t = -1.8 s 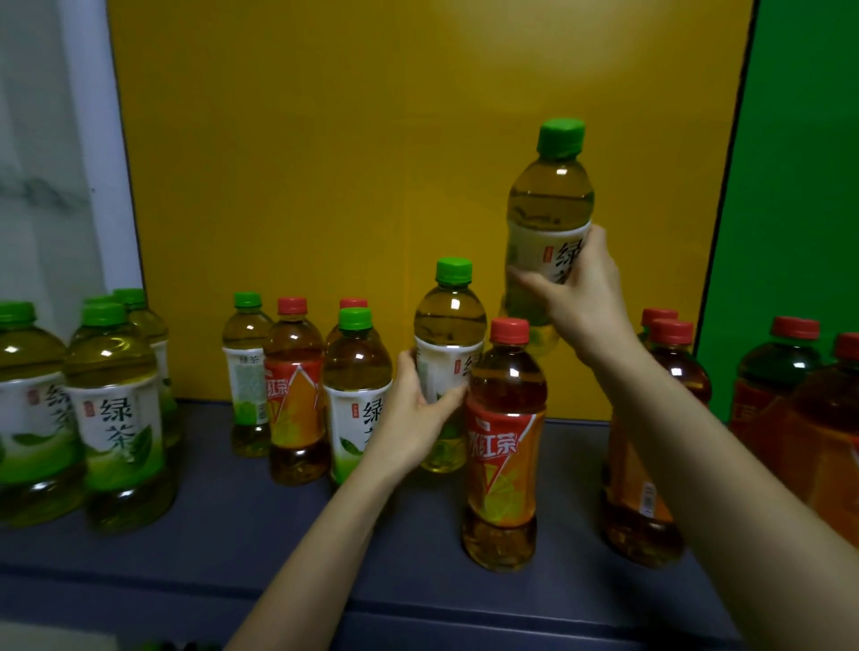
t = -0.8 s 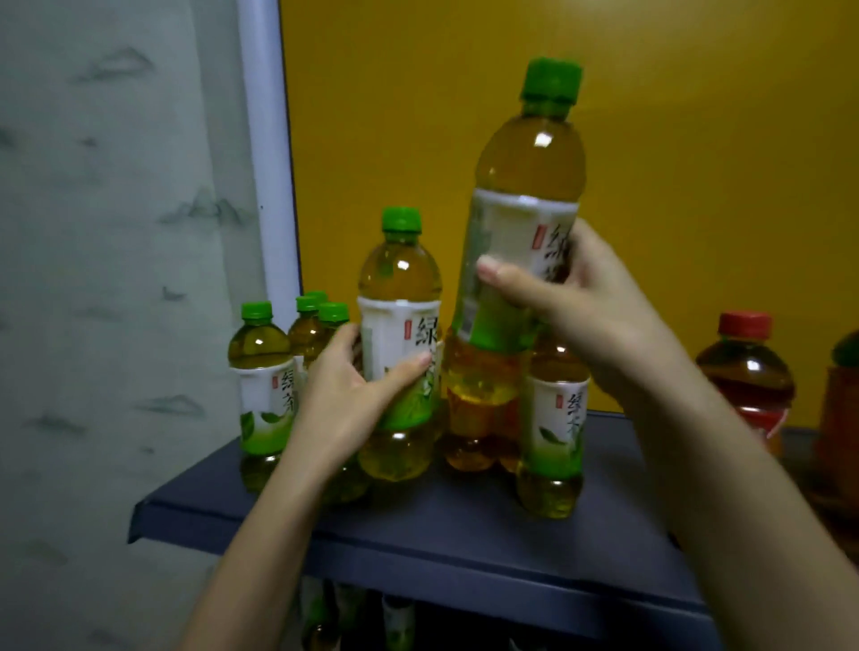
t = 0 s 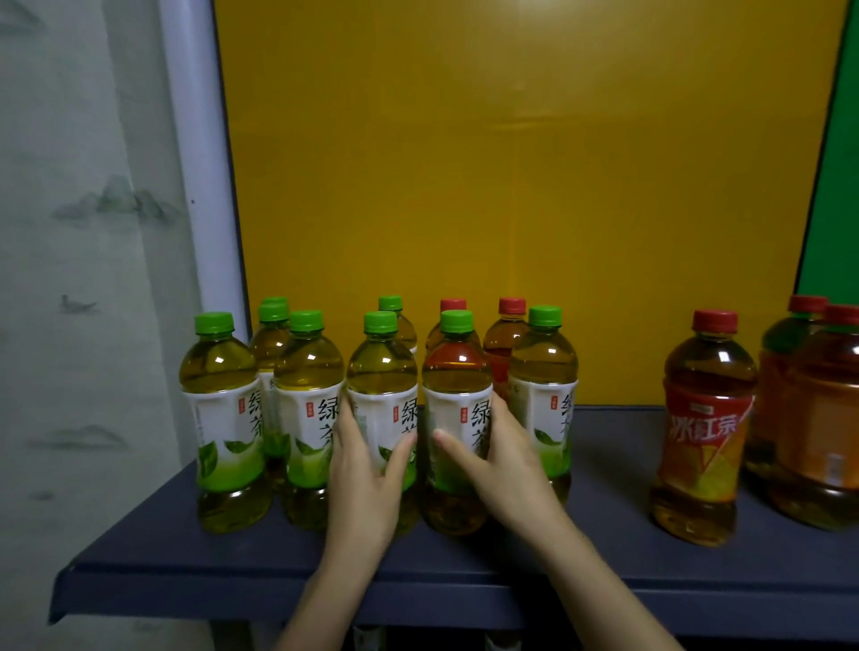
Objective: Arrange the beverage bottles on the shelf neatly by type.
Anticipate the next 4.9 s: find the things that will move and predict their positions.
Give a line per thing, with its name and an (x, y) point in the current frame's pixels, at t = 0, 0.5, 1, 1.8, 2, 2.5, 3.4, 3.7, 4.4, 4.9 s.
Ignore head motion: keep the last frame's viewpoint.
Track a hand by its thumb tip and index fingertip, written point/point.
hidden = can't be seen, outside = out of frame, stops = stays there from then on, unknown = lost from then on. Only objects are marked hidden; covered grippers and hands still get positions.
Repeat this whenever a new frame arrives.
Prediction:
red-label iced tea bottle: (450, 346) (450, 346) (450, 346) (448, 353) (446, 349) (481, 266) (663, 339) (635, 386) stops
red-label iced tea bottle: (506, 362) (506, 362) (506, 362) (504, 377) (504, 371) (559, 267) (768, 328) (747, 367) (750, 396) (748, 394)
left hand: (418, 426)/(349, 375) (417, 296)/(402, 275) (445, 318)/(433, 315) (436, 347)/(441, 341) (437, 338)/(441, 334) (498, 228)/(485, 204) (712, 299)/(663, 290) (660, 336)/(646, 340) (650, 351)/(648, 341) (672, 309)/(639, 287)
right hand: (430, 428)/(456, 373) (553, 263)/(542, 248) (511, 322)/(519, 322) (494, 341)/(493, 341) (490, 331)/(500, 329) (545, 210)/(572, 214) (747, 277)/(755, 279) (709, 319)/(736, 319) (730, 353)/(718, 327) outside/(853, 232)

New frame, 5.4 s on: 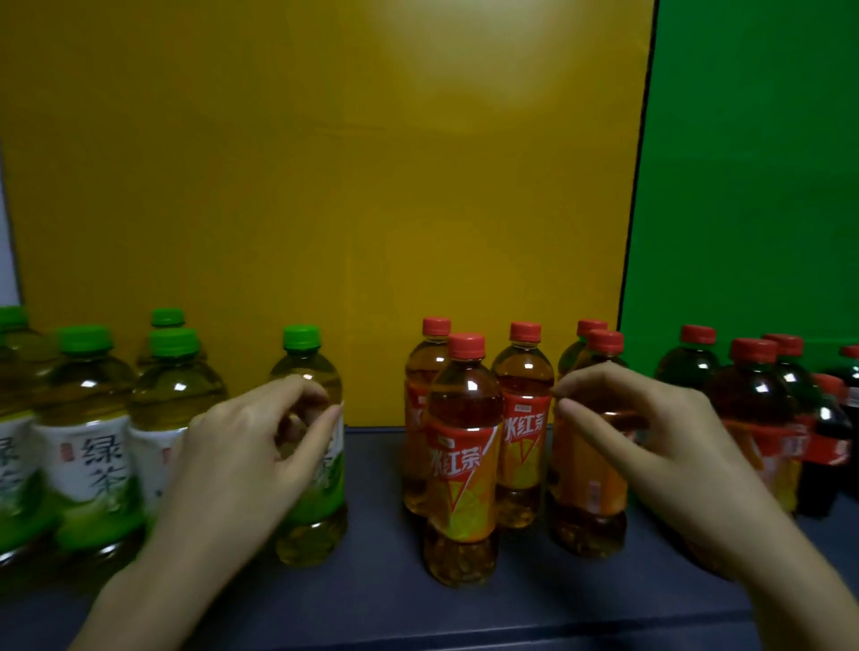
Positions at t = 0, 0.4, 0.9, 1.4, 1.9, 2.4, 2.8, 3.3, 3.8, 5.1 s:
green tea bottle: hidden hidden outside outside outside outside (25, 404) (52, 405) (40, 395) (40, 395)
left hand: (347, 417)/(334, 411) (18, 489)/(44, 485) outside outside outside outside outside outside outside outside
right hand: (566, 411)/(542, 395) (271, 494)/(270, 481) outside outside outside outside outside/(84, 408) outside/(96, 413) outside outside

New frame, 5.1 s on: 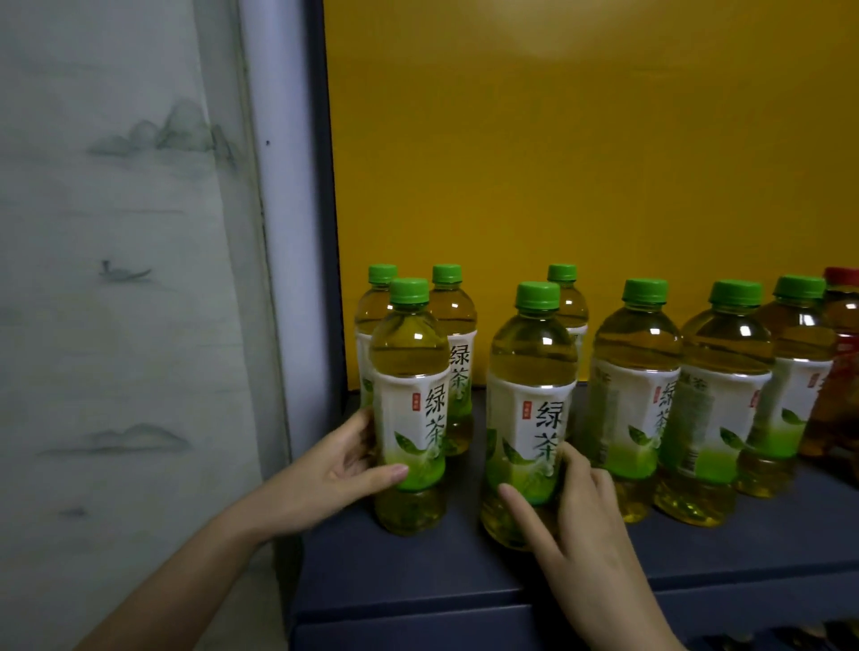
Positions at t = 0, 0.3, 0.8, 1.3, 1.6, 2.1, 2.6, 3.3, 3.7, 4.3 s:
green tea bottle: (530, 413) (487, 402) (457, 394) stops
green tea bottle: (411, 405) (400, 401) (380, 396) stops
green tea bottle: (566, 342) (566, 342) (566, 342) (566, 342) (566, 342) (566, 356) (578, 375) (568, 367) (554, 361) (657, 356)
green tea bottle: (717, 403) (717, 403) (717, 403) (717, 403) (717, 403) (717, 403) (713, 403) (600, 382) (572, 361) (577, 350)
left hand: (421, 478)/(413, 396) (432, 486)/(396, 405) (386, 492)/(380, 399) (515, 469)/(513, 447) (575, 416)/(553, 367) (578, 389)/(533, 365) (583, 415)/(520, 380) (545, 415)/(511, 382) (527, 403)/(490, 374) (571, 404)/(557, 347)
right hand: (502, 482)/(544, 416) (455, 469)/(480, 413) (433, 463)/(445, 412) (550, 435)/(558, 380) (602, 437)/(606, 379) (725, 469)/(722, 434) (700, 475)/(734, 403) (590, 434)/(608, 374) (562, 406)/(588, 369) (617, 444)/(608, 389)

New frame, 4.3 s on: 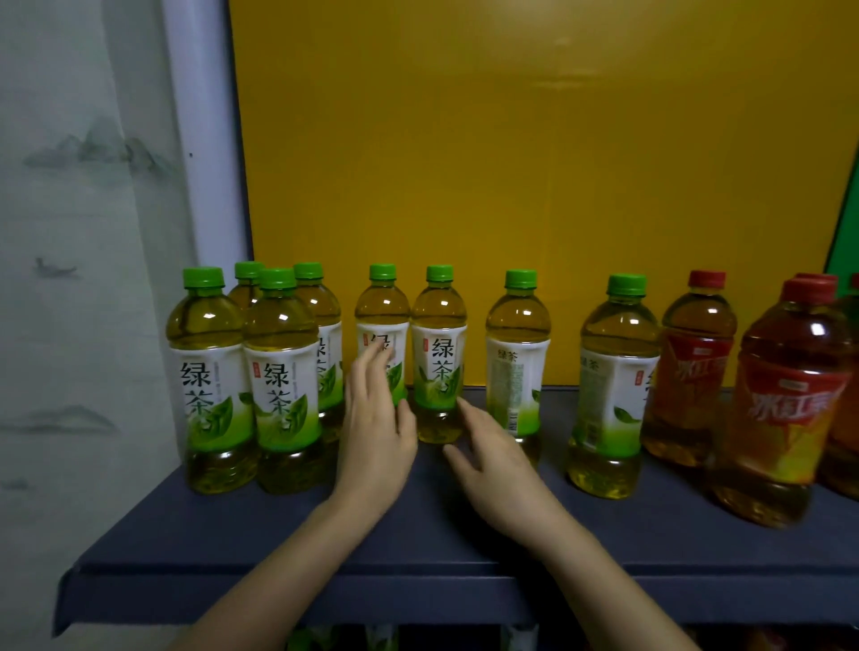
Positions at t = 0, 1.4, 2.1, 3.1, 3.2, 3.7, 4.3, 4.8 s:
green tea bottle: (615, 387) (493, 389) (437, 382) stops
green tea bottle: (517, 369) (415, 387) (368, 382) (386, 381) (386, 381) (386, 381) (386, 381) hidden
red-label iced tea bottle: (690, 369) (690, 369) (690, 369) (678, 370) (659, 369) (571, 359) (607, 329) (607, 329)
red-label iced tea bottle: hidden hidden hidden (813, 371) (813, 371) (813, 371) (813, 371) (781, 376)
red-label iced tea bottle: (784, 403) (784, 403) (784, 403) (763, 399) (748, 394) (624, 362) (625, 353) (625, 353)
left hand: (400, 395)/(388, 340) (446, 452)/(391, 395) (387, 451)/(340, 390) (695, 418)/(657, 381) (680, 416)/(638, 380) (598, 411)/(554, 371) (677, 398)/(659, 347) (833, 418)/(751, 370)
right hand: (440, 436)/(449, 384) (465, 455)/(485, 395) (413, 451)/(454, 394) (734, 449)/(778, 388) (723, 444)/(758, 387) (613, 404)/(627, 359) (778, 406)/(772, 370) outside

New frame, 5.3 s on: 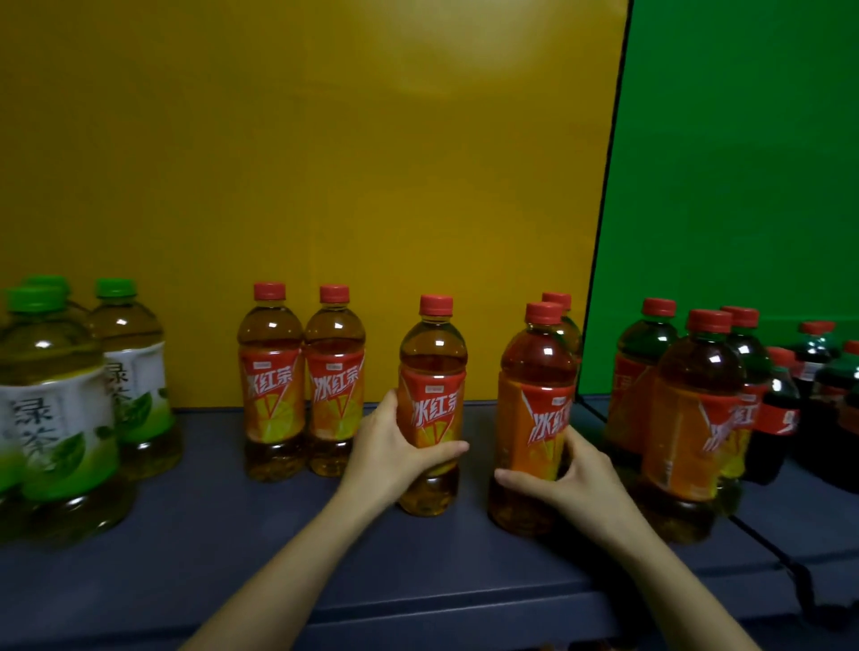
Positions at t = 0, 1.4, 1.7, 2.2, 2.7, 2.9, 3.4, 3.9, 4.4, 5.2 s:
red-label iced tea bottle: (432, 405) (246, 420) stops
red-label iced tea bottle: (533, 417) (328, 414) stops
red-label iced tea bottle: (564, 349) (564, 349) (564, 349) (555, 386) (482, 389) (449, 384) (427, 378) (467, 368) stops
red-label iced tea bottle: (642, 389) (642, 389) (642, 389) (642, 389) (642, 389) (642, 389) (642, 389) (642, 389) (643, 393) (582, 417)
red-label iced tea bottle: (693, 424) (693, 424) (693, 424) (675, 428) (563, 403) (511, 390) (471, 379) stops
red-label iced tea bottle: (738, 403) (738, 403) (738, 403) (738, 403) (738, 403) (738, 403) (738, 403) (738, 403) (726, 409) (672, 415)
left hand: (469, 443)/(424, 387) (389, 434)/(383, 415) (575, 435)/(529, 371) (571, 422)/(524, 380) (499, 425)/(443, 381) (463, 419)/(412, 384) (442, 414)/(387, 381) (575, 426)/(547, 369) (672, 438)/(630, 396) (625, 475)/(567, 412)
right hand: (494, 480)/(517, 417) (515, 443)/(527, 417) (689, 456)/(743, 407) (652, 477)/(681, 417) (540, 446)/(569, 401) (489, 425)/(520, 390) (448, 415)/(485, 381) (655, 428)/(662, 398) (689, 452)/(729, 398) (640, 452)/(657, 409)

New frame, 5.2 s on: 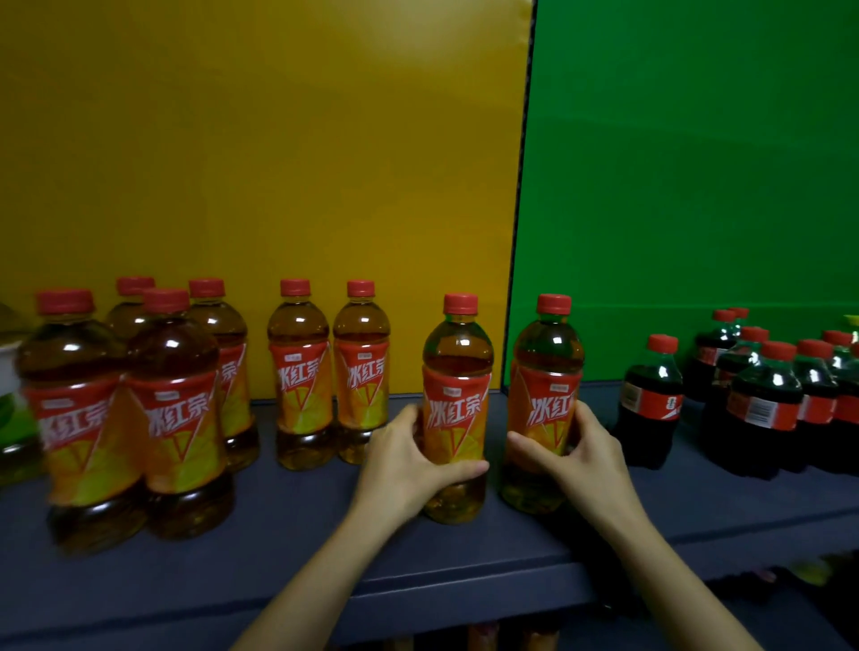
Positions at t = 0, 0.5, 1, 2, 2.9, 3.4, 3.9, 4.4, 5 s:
red-label iced tea bottle: (456, 408) (306, 407) (285, 406) hidden hidden hidden hidden hidden hidden
red-label iced tea bottle: (544, 404) (400, 405) (367, 401) (363, 405) (363, 405) (363, 405) hidden hidden hidden
small cola bottle: (651, 401) (651, 401) (651, 401) (651, 401) (632, 396) (622, 384) stops
small cola bottle: (762, 409) (762, 409) (762, 409) (762, 409) (714, 402) (657, 383) (664, 383) stops
small cola bottle: (811, 404) (811, 404) (811, 404) (811, 404) (811, 404) (811, 404) (811, 404) (818, 402) (788, 408)
left hand: (489, 465)/(448, 404) (345, 466)/(304, 409) (323, 466)/(274, 418) (615, 442)/(600, 432) (659, 430)/(618, 383) (639, 419)/(615, 373) (626, 415)/(580, 373) (848, 434)/(784, 375) (830, 440)/(772, 393)
right hand: (508, 442)/(535, 399) (360, 448)/(398, 397) (323, 451)/(374, 390) (728, 436)/(739, 405) (700, 436)/(700, 393) (644, 413)/(648, 379) (685, 422)/(688, 384) outside (848, 449)/(849, 405)

